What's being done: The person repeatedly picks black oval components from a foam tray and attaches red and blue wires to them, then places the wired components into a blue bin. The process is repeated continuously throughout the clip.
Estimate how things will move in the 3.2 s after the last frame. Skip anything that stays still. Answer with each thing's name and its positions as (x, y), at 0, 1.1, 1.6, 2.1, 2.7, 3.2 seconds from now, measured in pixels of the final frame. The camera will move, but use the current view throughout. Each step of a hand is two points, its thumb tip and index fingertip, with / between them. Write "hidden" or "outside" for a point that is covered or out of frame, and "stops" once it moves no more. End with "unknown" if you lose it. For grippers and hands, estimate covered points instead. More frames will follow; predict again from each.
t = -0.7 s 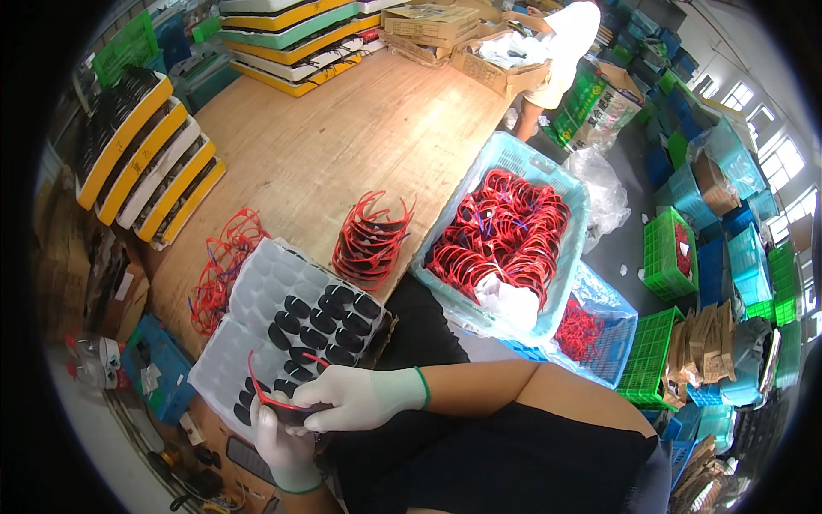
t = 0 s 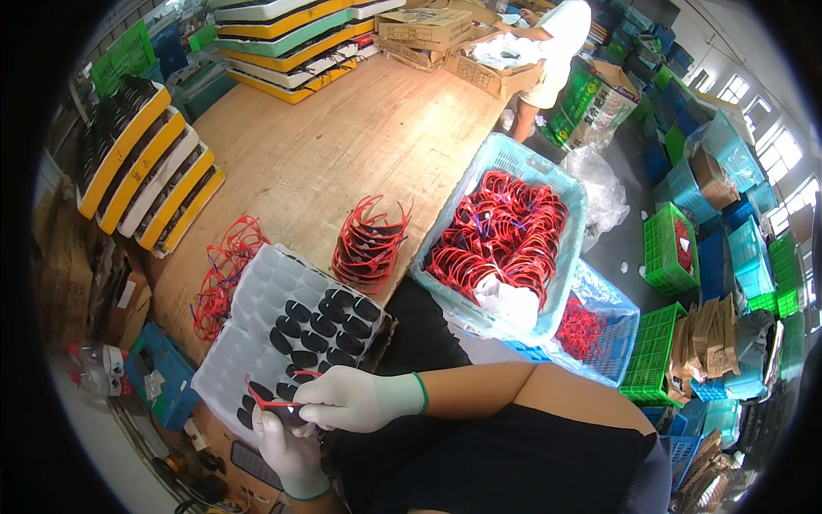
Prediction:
red sunglasses with black lenses: (288, 407) (279, 399) (273, 400) (259, 415) (264, 432) (304, 409)
left hand: (258, 412)/(279, 401) (260, 403)/(274, 396) (260, 414)/(270, 404) (261, 430)/(268, 417) (258, 442)/(266, 427) (298, 422)/(302, 410)
right hand: (308, 415)/(316, 422) (305, 412)/(306, 404) (296, 412)/(300, 408) (277, 432)/(287, 424) (287, 448)/(289, 430) (313, 420)/(330, 410)

